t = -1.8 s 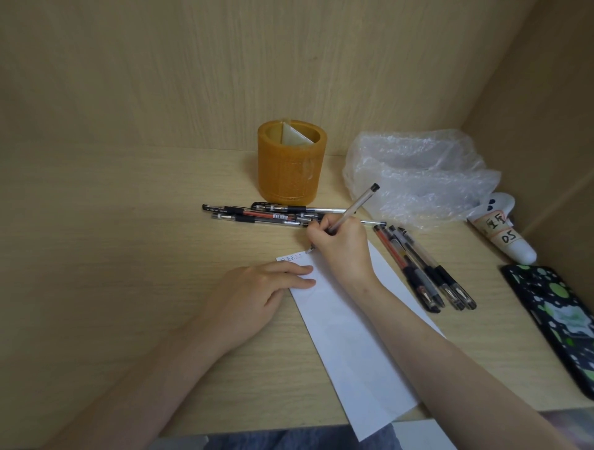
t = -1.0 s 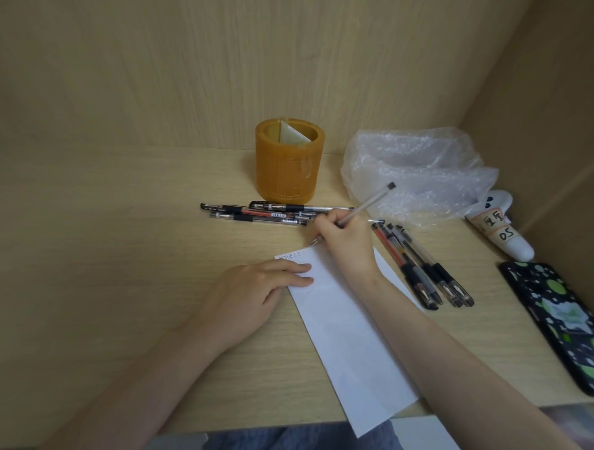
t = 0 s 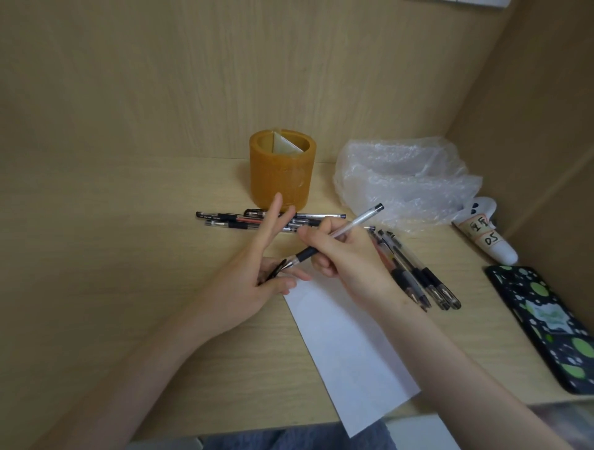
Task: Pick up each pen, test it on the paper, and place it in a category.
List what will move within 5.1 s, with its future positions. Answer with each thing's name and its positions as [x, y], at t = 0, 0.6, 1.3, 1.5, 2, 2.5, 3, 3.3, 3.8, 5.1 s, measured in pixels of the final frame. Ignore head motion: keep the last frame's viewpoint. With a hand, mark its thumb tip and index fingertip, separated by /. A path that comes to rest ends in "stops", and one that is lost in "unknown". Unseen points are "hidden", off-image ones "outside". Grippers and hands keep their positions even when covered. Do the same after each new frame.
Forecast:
clear gel pen with black grip: [332, 236] [328, 249] [325, 244] [330, 242] [406, 140] hidden hidden hidden hidden hidden
black gel pen with clear barrel: [247, 225] [247, 225] [247, 225] [247, 225] [247, 225] [257, 226] [253, 239] [279, 228] [303, 228] [333, 222]
left hand: [300, 282]/[282, 193] [303, 276]/[297, 241] [292, 256]/[301, 261] [298, 255]/[304, 260] [285, 246]/[298, 235] [252, 233]/[267, 220] [258, 240]/[263, 222] [278, 231]/[283, 224] [287, 236]/[287, 244] [303, 291]/[301, 267]
right hand: [300, 229]/[326, 247] [297, 240]/[322, 257] [318, 234]/[300, 244] [323, 232]/[304, 244] [404, 141]/[390, 149] [407, 168]/[377, 160] [324, 240]/[299, 235] [295, 231]/[304, 222] [321, 212]/[309, 220] [289, 220]/[311, 243]

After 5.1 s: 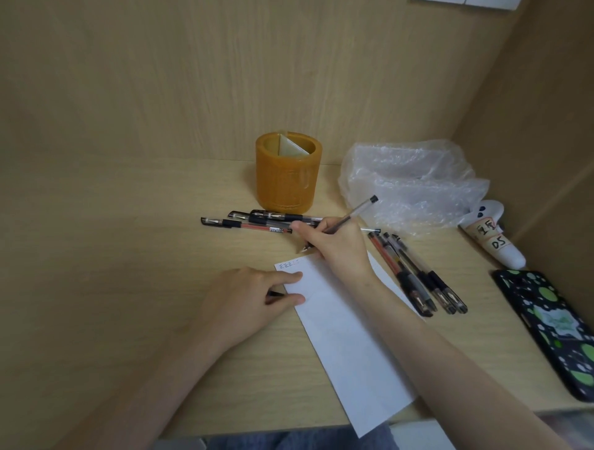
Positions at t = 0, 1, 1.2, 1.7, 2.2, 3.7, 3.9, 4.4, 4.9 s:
black gel pen with clear barrel: [339, 225] [338, 224] [339, 225] [338, 225] [338, 225] [348, 235] [340, 243] [320, 249] [326, 253]
left hand: [308, 294]/[306, 269] [307, 293]/[306, 268] [307, 292]/[306, 269] [307, 294]/[306, 269] [307, 293]/[307, 268] [292, 272]/[298, 233] [293, 272]/[297, 230] [298, 274]/[303, 244] [304, 276]/[298, 292]
right hand: [294, 222]/[316, 245] [309, 231]/[317, 247] [311, 230]/[319, 247] [311, 232]/[319, 247] [309, 235]/[317, 248] [318, 219]/[337, 239] [313, 228]/[336, 250] [304, 246]/[300, 264] [311, 249]/[300, 258]

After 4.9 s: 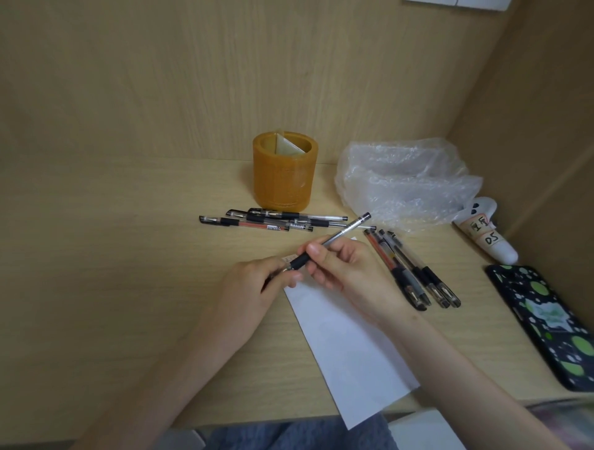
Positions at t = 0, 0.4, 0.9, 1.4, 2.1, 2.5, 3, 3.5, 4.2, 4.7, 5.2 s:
black gel pen with clear barrel: [320, 247] [380, 250] [385, 255] [387, 262] [391, 272] stops
gel pen with red refill and black grip: [247, 225] [247, 225] [248, 224] [285, 216] [323, 242] [324, 240] [355, 217] [343, 218] stops
left hand: [300, 271]/[294, 287] [282, 250]/[288, 247] [226, 231]/[231, 216] [264, 229]/[273, 222] [308, 253]/[313, 265] [309, 251]/[315, 263] [315, 293]/[315, 262] [315, 294]/[312, 265] stops
right hand: [307, 244]/[296, 253] [363, 237]/[373, 249] [375, 255]/[393, 242] [318, 244]/[319, 244] [304, 234]/[313, 265] [307, 233]/[315, 264] [329, 209]/[336, 216] [304, 217]/[322, 238] [313, 225]/[325, 241] stops

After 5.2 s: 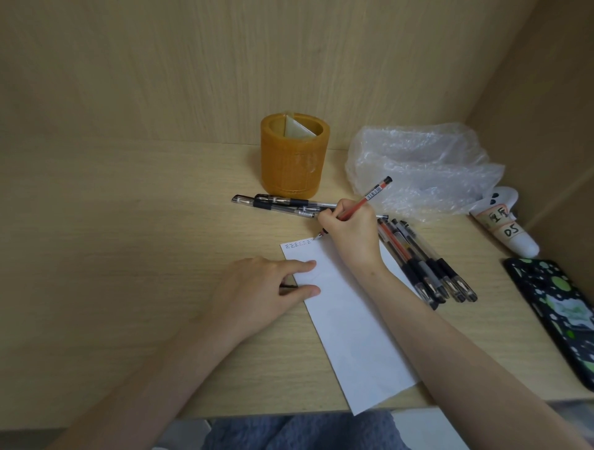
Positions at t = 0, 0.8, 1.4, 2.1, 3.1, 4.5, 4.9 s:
gel pen with red refill and black grip: [354, 209] [353, 209] [393, 201] [371, 202] [336, 220] [398, 253] [398, 253]
black gel pen with gray barrel: [276, 207] [276, 207] [276, 207] [276, 207] [276, 207] [274, 214] [335, 221]
left hand: [323, 285]/[320, 256] [321, 285]/[319, 255] [322, 286]/[321, 255] [293, 259]/[306, 235] [297, 258]/[302, 271] [248, 215]/[250, 201] [303, 235]/[314, 228]
right hand: [325, 213]/[338, 228] [324, 215]/[338, 229] [348, 185]/[360, 209] [325, 193]/[340, 211] [312, 226]/[300, 233] [377, 244]/[375, 247] [314, 216]/[312, 216]

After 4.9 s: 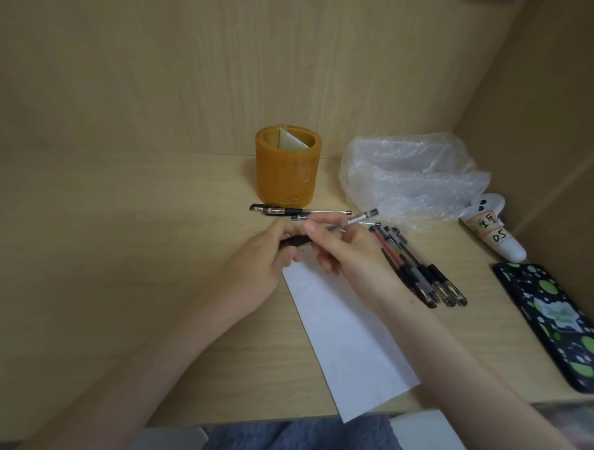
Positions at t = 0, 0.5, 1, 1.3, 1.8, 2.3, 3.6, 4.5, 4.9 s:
black gel pen with gray barrel: [327, 229] [329, 223] [368, 210] [354, 211] [352, 215] [349, 218] [349, 217] [367, 211] [365, 214]
left hand: [297, 244]/[307, 237] [315, 235]/[315, 251] [310, 279]/[314, 260] [315, 287]/[316, 261] [314, 287]/[314, 262] [312, 287]/[312, 263] [312, 287]/[312, 263] [313, 287]/[312, 261] [291, 258]/[293, 234]
right hand: [306, 225]/[306, 225] [304, 219]/[312, 237] [347, 201]/[340, 205] [311, 202]/[317, 225] [322, 221]/[330, 237] [319, 221]/[326, 239] [318, 222]/[329, 238] [324, 202]/[341, 222] [338, 203]/[331, 215]

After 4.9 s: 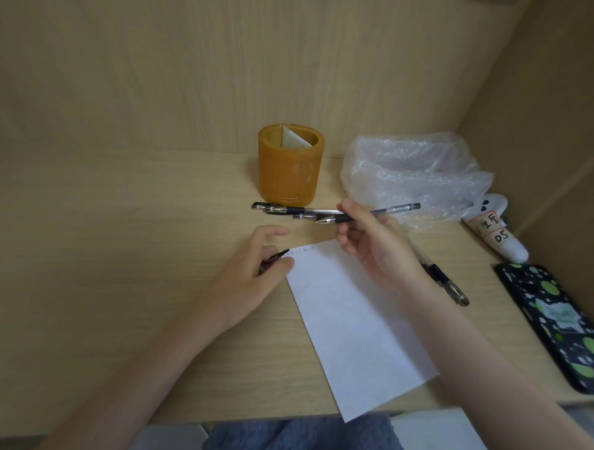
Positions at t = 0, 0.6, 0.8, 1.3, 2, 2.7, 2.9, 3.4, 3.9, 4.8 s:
black gel pen with gray barrel: [368, 213] [339, 242] [334, 245] [338, 254] [379, 256] [368, 276] [368, 276] [368, 276] [368, 276] hidden
slim clear gel pen with black grip: [335, 219] [335, 219] [335, 219] [335, 219] [335, 219] [334, 224] [334, 217] [342, 218] [366, 207] [363, 213]
left hand: [294, 257]/[295, 232] [302, 263]/[313, 228] [300, 268]/[313, 236] [308, 272]/[304, 289] [305, 217]/[315, 208] [313, 222]/[311, 209] [306, 215]/[303, 214] [312, 229]/[322, 234] [307, 267]/[306, 247] [314, 287]/[312, 258]
right hand: [341, 202]/[334, 214] [311, 234]/[315, 248] [306, 249]/[309, 261] [317, 257]/[315, 261] [368, 252]/[383, 231] [347, 245]/[349, 253] [332, 234]/[333, 252] [307, 211]/[317, 231] [348, 193]/[331, 195] [330, 217]/[338, 233]

